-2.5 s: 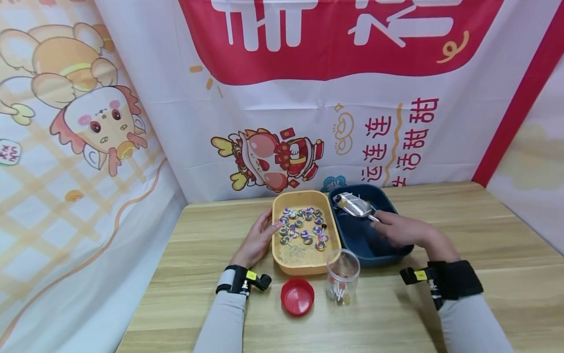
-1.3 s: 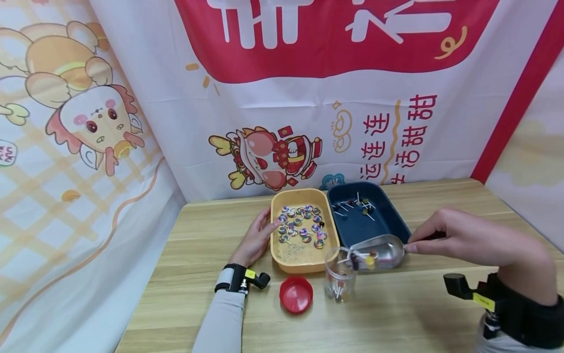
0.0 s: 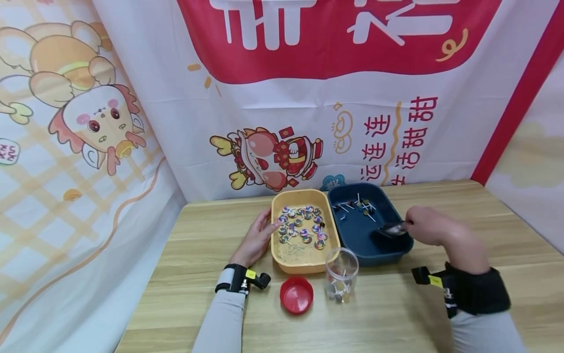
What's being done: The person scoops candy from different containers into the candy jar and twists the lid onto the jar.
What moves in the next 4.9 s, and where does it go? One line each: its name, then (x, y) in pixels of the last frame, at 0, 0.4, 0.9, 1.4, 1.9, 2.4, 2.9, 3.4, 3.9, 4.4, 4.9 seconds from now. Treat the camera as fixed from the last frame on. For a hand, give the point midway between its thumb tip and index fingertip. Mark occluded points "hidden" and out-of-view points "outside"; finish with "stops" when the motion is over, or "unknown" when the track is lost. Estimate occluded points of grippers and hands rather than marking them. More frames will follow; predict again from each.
metal candy scoop: (392, 230) (371, 212) (356, 209) (353, 210) (353, 198) (373, 193) (382, 230) (387, 249) (387, 249) (388, 231) (349, 207)
right hand: (399, 229) (380, 222) (361, 225) (359, 225) (365, 218) (389, 211) (407, 234) (409, 248) (410, 246) (395, 234) (353, 224)

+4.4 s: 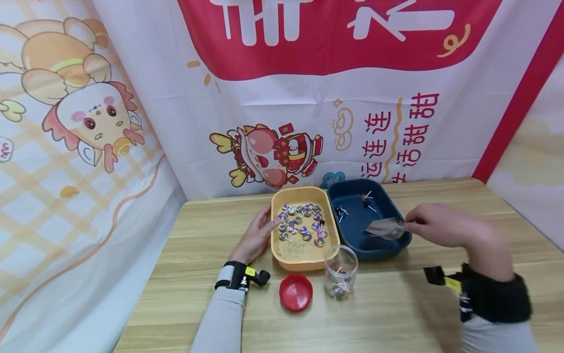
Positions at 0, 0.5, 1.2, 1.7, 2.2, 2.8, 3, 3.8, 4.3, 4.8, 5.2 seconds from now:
metal candy scoop: (388, 228) (350, 205) (348, 196) (371, 232) (387, 242) (383, 231) (377, 216) (349, 206) (351, 195) (370, 201) (386, 252)
right hand: (395, 231) (353, 222) (358, 213) (389, 230) (404, 240) (393, 230) (385, 220) (357, 225) (360, 215) (394, 217) (408, 250)

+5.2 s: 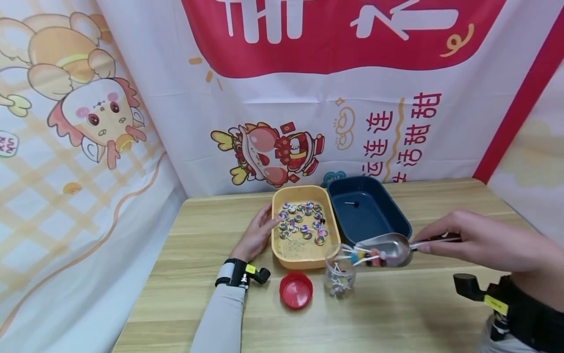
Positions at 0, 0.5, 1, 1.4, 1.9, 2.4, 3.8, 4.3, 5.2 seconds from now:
metal candy scoop: (386, 251) (394, 225) (359, 204) (347, 204) (350, 189) (378, 248) (320, 228) (327, 228) (322, 206)
left hand: (273, 210) (273, 209) (273, 210) (273, 210) (273, 210) (273, 210) (275, 209) (281, 207) (287, 206)
right hand: (408, 249) (408, 229) (369, 219) (357, 217) (368, 199) (398, 242) (330, 225) (335, 226) (330, 219)

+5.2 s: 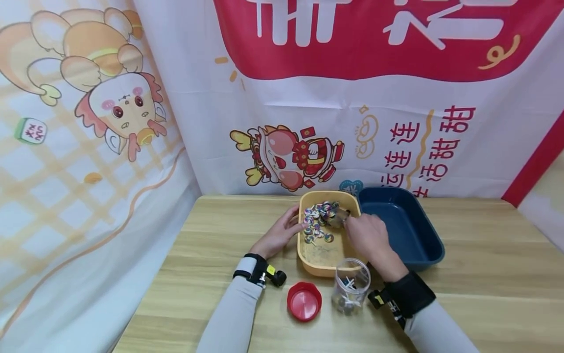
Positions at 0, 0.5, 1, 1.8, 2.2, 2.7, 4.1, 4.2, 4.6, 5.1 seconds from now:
metal candy scoop: (337, 216) (323, 216) (349, 192) (403, 267) (388, 239) (344, 232) (328, 204) (332, 196) (359, 179) (396, 268)
right hand: (345, 229) (332, 225) (365, 206) (428, 262) (403, 242) (354, 234) (341, 214) (346, 208) (382, 197) (422, 259)

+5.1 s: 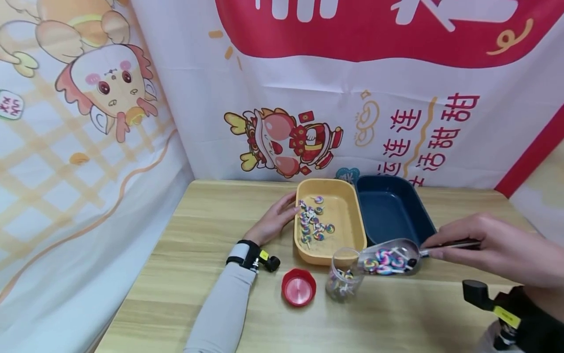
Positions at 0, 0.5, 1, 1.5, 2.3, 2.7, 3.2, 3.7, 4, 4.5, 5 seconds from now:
metal candy scoop: (392, 258) (387, 241) (327, 223) (317, 205) (320, 203) (332, 194) (386, 229) (398, 254) (370, 217) (340, 211) (319, 207)
right hand: (418, 250) (409, 238) (339, 227) (330, 222) (332, 216) (348, 206) (409, 226) (420, 247) (384, 224) (349, 218) (328, 221)

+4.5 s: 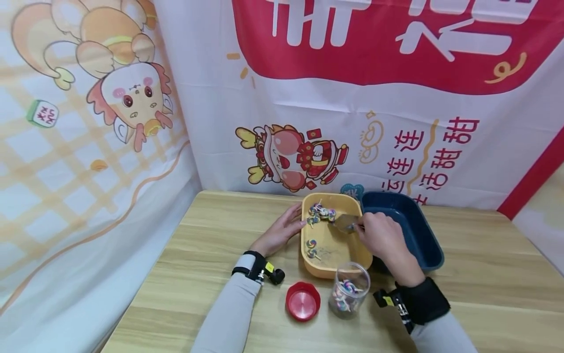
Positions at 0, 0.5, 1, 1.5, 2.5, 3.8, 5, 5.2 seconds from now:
metal candy scoop: (345, 224) (324, 219) (324, 216) (336, 209) (397, 260) (347, 231) (324, 216) (324, 213)
right hand: (353, 231) (332, 233) (333, 227) (349, 220) (425, 252) (353, 233) (335, 229) (335, 225)

